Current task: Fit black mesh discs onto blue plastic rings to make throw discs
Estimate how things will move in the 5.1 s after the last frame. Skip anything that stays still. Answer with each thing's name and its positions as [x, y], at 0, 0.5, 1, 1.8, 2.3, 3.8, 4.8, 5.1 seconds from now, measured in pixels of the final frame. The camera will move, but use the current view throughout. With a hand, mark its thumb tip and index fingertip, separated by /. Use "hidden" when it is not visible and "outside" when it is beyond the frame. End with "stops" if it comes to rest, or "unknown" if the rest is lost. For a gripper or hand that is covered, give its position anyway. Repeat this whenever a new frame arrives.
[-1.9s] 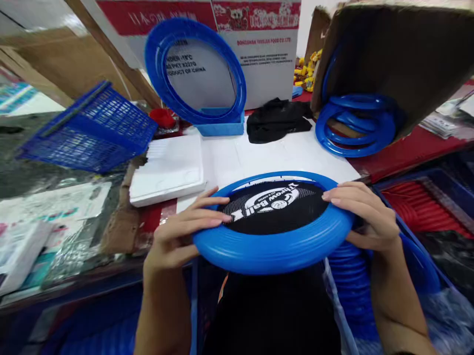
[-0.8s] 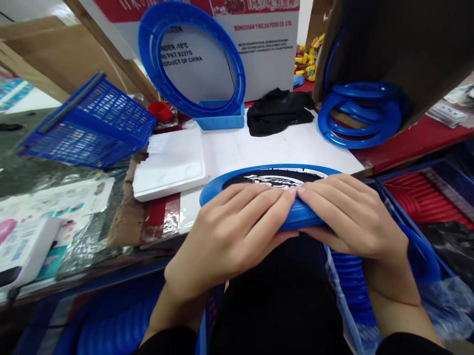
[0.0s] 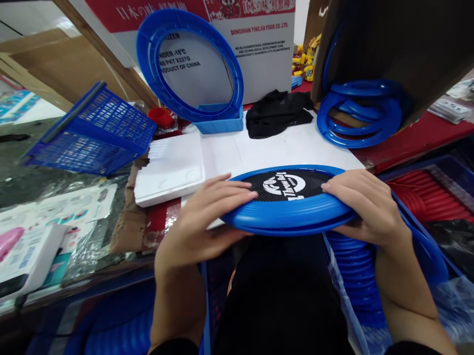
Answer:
blue throw disc with black mesh: [287, 196] [295, 207] [296, 206] [300, 206] [290, 212] [295, 204] [306, 207] [321, 208]
left hand: [252, 226]/[257, 196] [280, 246]/[287, 206] [286, 251]/[295, 208] [250, 239]/[258, 195] [290, 260]/[294, 216] [271, 230]/[281, 201] [274, 244]/[282, 207] [298, 250]/[306, 216]
right hand: [323, 224]/[322, 189] [333, 242]/[325, 209] [323, 247]/[322, 209] [335, 233]/[331, 190] [334, 248]/[327, 208] [309, 231]/[305, 196] [312, 238]/[290, 218] [305, 244]/[291, 219]

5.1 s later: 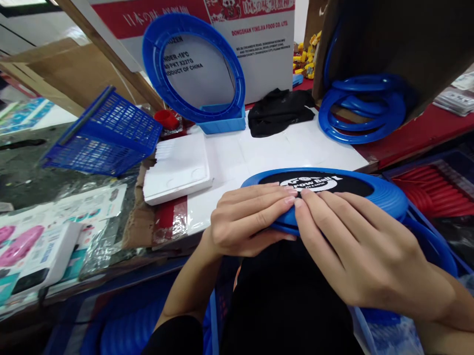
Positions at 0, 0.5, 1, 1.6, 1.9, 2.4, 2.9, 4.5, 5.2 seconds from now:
blue throw disc with black mesh: [322, 199] [324, 188] [313, 182] [302, 198] [311, 197] [306, 187] [312, 183] [284, 191] [297, 192]
left hand: [300, 240]/[307, 205] [302, 228]/[307, 189] [291, 219]/[296, 191] [281, 240]/[297, 199] [297, 237]/[312, 202] [306, 222]/[321, 186] [292, 222]/[296, 180] unknown
right hand: [307, 235]/[293, 210] [314, 217]/[302, 197] [316, 210]/[299, 194] [334, 229]/[326, 198] [320, 229]/[314, 204] [318, 206]/[314, 191] [336, 202]/[332, 174] [352, 210]/[354, 177] [316, 229]/[313, 190]

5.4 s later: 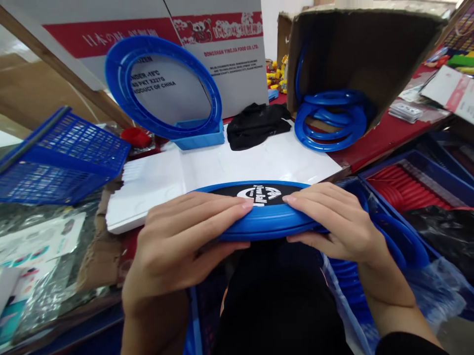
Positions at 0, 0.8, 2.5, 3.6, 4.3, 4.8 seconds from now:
blue throw disc with black mesh: [256, 207] [270, 189] [251, 175] [247, 198] [254, 191] [253, 197]
left hand: [254, 233]/[260, 204] [254, 221]/[259, 194] unknown
right hand: [291, 235]/[283, 203] [295, 209]/[293, 185] [248, 226]/[232, 217] [291, 209]/[291, 178] [282, 207]/[277, 184] [289, 211]/[288, 180]

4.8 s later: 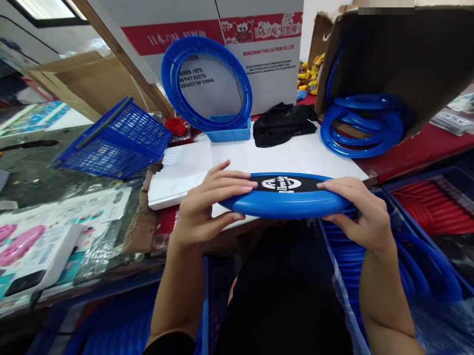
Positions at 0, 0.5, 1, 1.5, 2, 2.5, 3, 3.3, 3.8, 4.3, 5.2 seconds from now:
blue throw disc with black mesh: [284, 194] [287, 194] [278, 193] [295, 191] [303, 185] [309, 206] [295, 201] [289, 198] [290, 187] [293, 191] [302, 190]
left hand: [252, 217]/[257, 189] [291, 220]/[301, 195] [247, 214]/[246, 174] [285, 221]/[294, 194] [288, 205]/[292, 178] [254, 217]/[259, 183] [287, 226]/[302, 195] [283, 217]/[290, 193] [245, 200]/[246, 175] [288, 210]/[287, 187] [291, 216]/[291, 183]
right hand: [316, 213]/[322, 183] [308, 216]/[312, 192] [326, 210]/[329, 186] [315, 217]/[323, 191] [316, 200]/[324, 177] [340, 229]/[359, 195] [320, 223]/[332, 192] [316, 213]/[326, 191] [329, 201]/[336, 175] [318, 204]/[328, 180] [321, 208]/[331, 179]

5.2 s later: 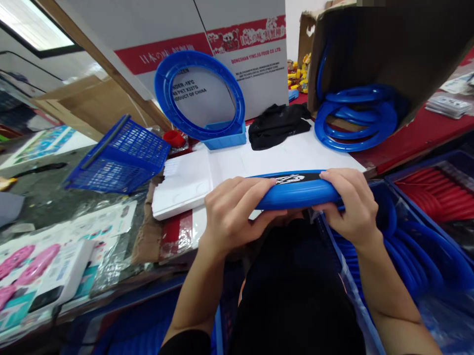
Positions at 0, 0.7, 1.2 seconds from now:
blue throw disc with black mesh: [293, 188] [273, 180] [278, 187]
left hand: [284, 215]/[280, 183] [236, 203]/[227, 177] [264, 208]/[259, 187]
right hand: [313, 204]/[318, 175] [316, 187]/[321, 164] [302, 201]/[308, 178]

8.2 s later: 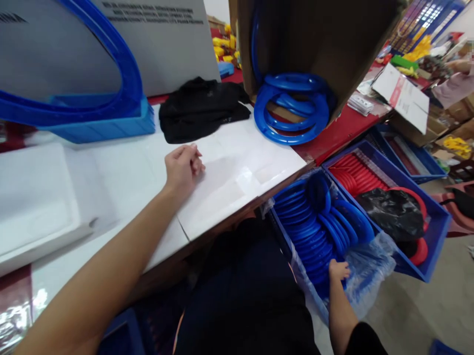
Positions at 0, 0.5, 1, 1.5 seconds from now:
blue plastic ring: hidden [334, 225] [301, 166] [197, 201]
left hand: [196, 143]/[198, 154] [191, 140]/[195, 154] [150, 123]/[182, 137] [164, 158]/[165, 146]

